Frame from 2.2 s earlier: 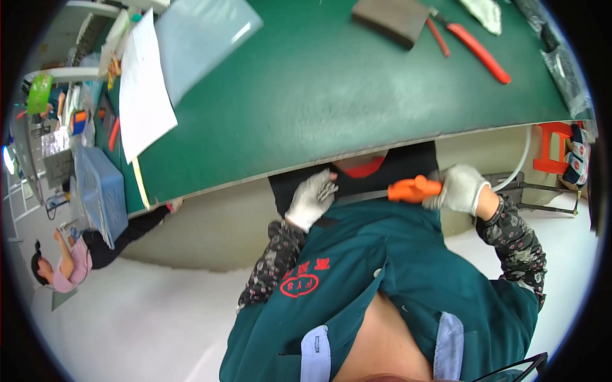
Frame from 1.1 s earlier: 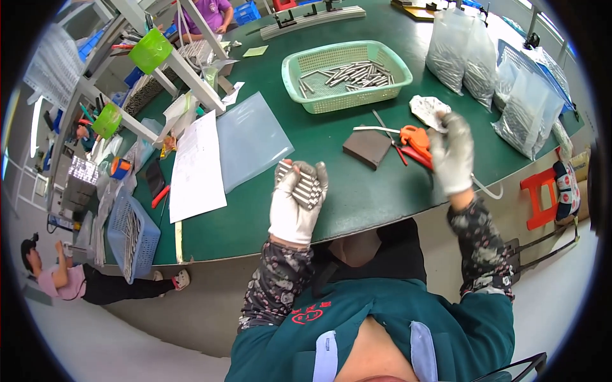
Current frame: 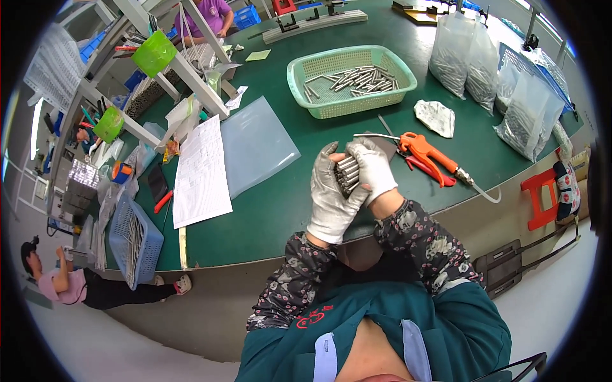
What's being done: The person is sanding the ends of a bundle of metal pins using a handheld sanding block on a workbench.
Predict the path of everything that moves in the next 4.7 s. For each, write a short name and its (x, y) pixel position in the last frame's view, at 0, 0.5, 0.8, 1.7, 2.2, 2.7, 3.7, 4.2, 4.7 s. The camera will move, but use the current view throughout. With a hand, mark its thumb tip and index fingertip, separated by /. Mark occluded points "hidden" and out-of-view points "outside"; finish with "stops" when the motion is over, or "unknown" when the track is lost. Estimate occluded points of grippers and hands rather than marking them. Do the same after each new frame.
bundle of metal pins: (348, 174) (343, 182) (338, 183) (324, 186) (317, 188) hidden hidden hidden hidden
brown sanding block: (382, 147) (382, 147) (382, 147) (363, 164) (344, 187) (341, 181) stops
left hand: (375, 187)/(336, 152) (338, 212)/(326, 161) (358, 213)/(355, 196) (339, 202)/(333, 174) (342, 200)/(336, 170) (340, 202)/(333, 172) (340, 199)/(333, 170) (338, 202)/(330, 170) (339, 206)/(332, 171)
right hand: (349, 143)/(345, 144) (340, 183)/(342, 178) (326, 200)/(327, 187) (371, 184)/(367, 150) (355, 203)/(342, 164) (350, 198)/(338, 165) (348, 195)/(342, 161) (352, 193)/(346, 161) (347, 195)/(337, 164)

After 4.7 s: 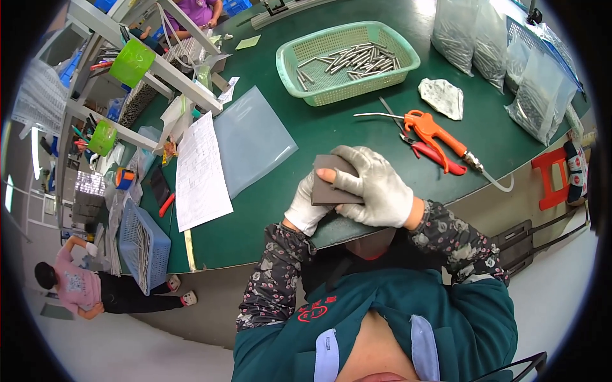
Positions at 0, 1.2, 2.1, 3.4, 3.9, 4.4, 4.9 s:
orange air blow gun: (425, 124) (425, 124) (441, 115) stops
brown sanding block: (337, 180) (467, 122) (482, 119) stops
thin metal file with red handle: (399, 126) (399, 126) (399, 126) (370, 132) (367, 186) (370, 185) (373, 177)
right hand: (348, 190)/(335, 159) (463, 129)/(473, 110) (460, 131)/(462, 121) (381, 139)/(382, 136) (386, 206)/(364, 181) (389, 204)/(365, 183) (396, 194)/(371, 177)

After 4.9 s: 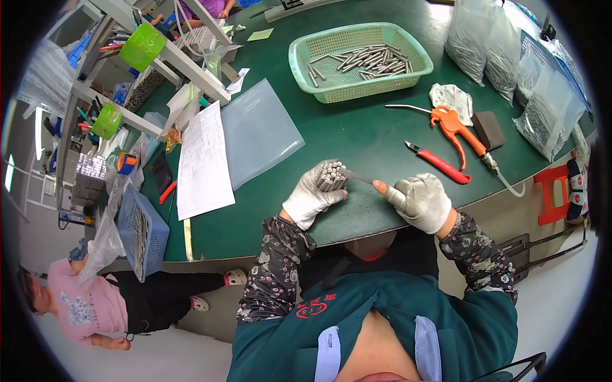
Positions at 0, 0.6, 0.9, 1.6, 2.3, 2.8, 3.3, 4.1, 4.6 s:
bundle of metal pins: (332, 176) (356, 174) (363, 168) (368, 160) (382, 159) (371, 169) (343, 176) (330, 179) (332, 179)
thin metal file with red handle: (378, 184) (411, 174) (418, 166) (427, 147) (448, 137) (435, 143) (403, 166) (365, 190) (357, 193)
left hand: (346, 197)/(338, 165) (365, 198)/(366, 165) (369, 193)/(372, 164) (375, 189)/(379, 158) (388, 185)/(389, 159) (378, 194)/(380, 168) (352, 198)/(350, 160) (343, 200)/(340, 167) (345, 202)/(339, 165)
right hand: (398, 201)/(375, 182) (433, 191)/(411, 171) (437, 184)/(418, 164) (441, 168)/(432, 149) (459, 159)/(455, 140) (449, 167)/(443, 147) (416, 182)/(409, 165) (383, 210)/(370, 187) (375, 214)/(358, 191)

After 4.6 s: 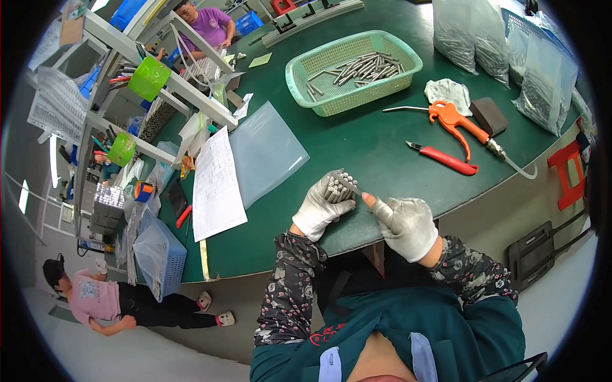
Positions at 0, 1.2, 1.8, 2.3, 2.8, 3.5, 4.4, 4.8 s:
thin metal file with red handle: (364, 196) (346, 167) (356, 189) (351, 181) (360, 186) (370, 188) (364, 200) (360, 192)
right hand: (386, 216)/(365, 193) (370, 189)/(347, 168) (381, 209)/(358, 186) (376, 198)/(353, 179) (386, 201)/(363, 184) (395, 201)/(376, 187) (385, 220)/(371, 196) (378, 216)/(363, 191)

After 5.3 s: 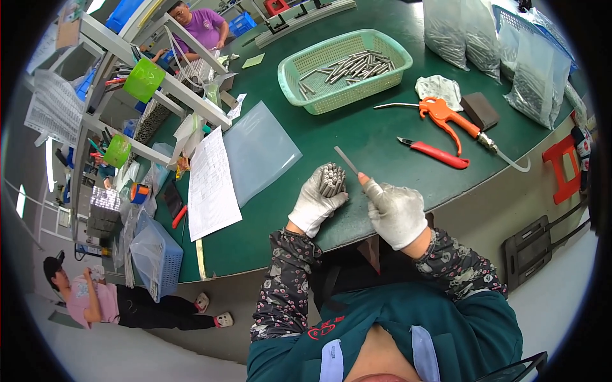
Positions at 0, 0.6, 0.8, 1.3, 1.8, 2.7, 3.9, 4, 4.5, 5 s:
bundle of metal pins: (332, 180) (335, 182) (335, 182) (325, 183) (323, 184) (353, 171) (342, 186) (342, 186) (345, 183) (347, 182)
thin metal file with red handle: (360, 175) (353, 161) (359, 167) (374, 185) (354, 178) (367, 169) (361, 164) stops
left hand: (348, 195)/(338, 167) (349, 201)/(337, 169) (349, 202)/(339, 170) (343, 203)/(338, 177) (342, 202)/(335, 175) (366, 195)/(361, 159) (365, 198)/(345, 157) (366, 199)/(345, 155) (356, 198)/(340, 149) (359, 199)/(344, 149)
right hand: (374, 200)/(361, 177) (371, 181)/(357, 165) (379, 192)/(361, 169) (394, 204)/(374, 185) (377, 200)/(356, 177) (390, 164)/(382, 143) (346, 198)/(345, 174) (346, 198)/(346, 174) (395, 155)/(393, 128) (465, 114)/(477, 91)

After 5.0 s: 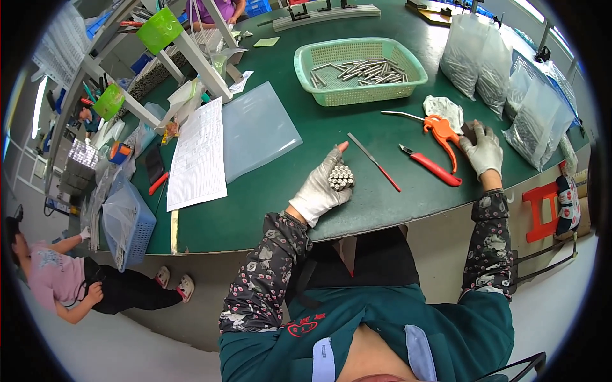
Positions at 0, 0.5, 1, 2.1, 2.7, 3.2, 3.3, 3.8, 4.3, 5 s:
brown sanding block: (472, 133) (476, 123) (376, 148) (362, 167) (372, 144) (366, 145) (376, 138) (379, 143) (384, 152) (389, 152)
left hand: (349, 196)/(344, 145) (351, 196)/(343, 144) (350, 190)/(344, 147) (350, 193)/(337, 142) (353, 195)/(337, 146) (352, 194)/(328, 138) (347, 188)/(331, 136) (348, 197)/(331, 144) (348, 196)/(334, 138) (346, 198)/(335, 143)
right hand: (462, 139)/(478, 121) (468, 137)/(479, 112) (375, 171)/(376, 138) (368, 178)/(368, 147) (365, 169)/(365, 139) (363, 165)/(363, 136) (373, 156)/(374, 128) (377, 161)/(379, 130) (378, 173)/(381, 142) (386, 170)/(389, 144)

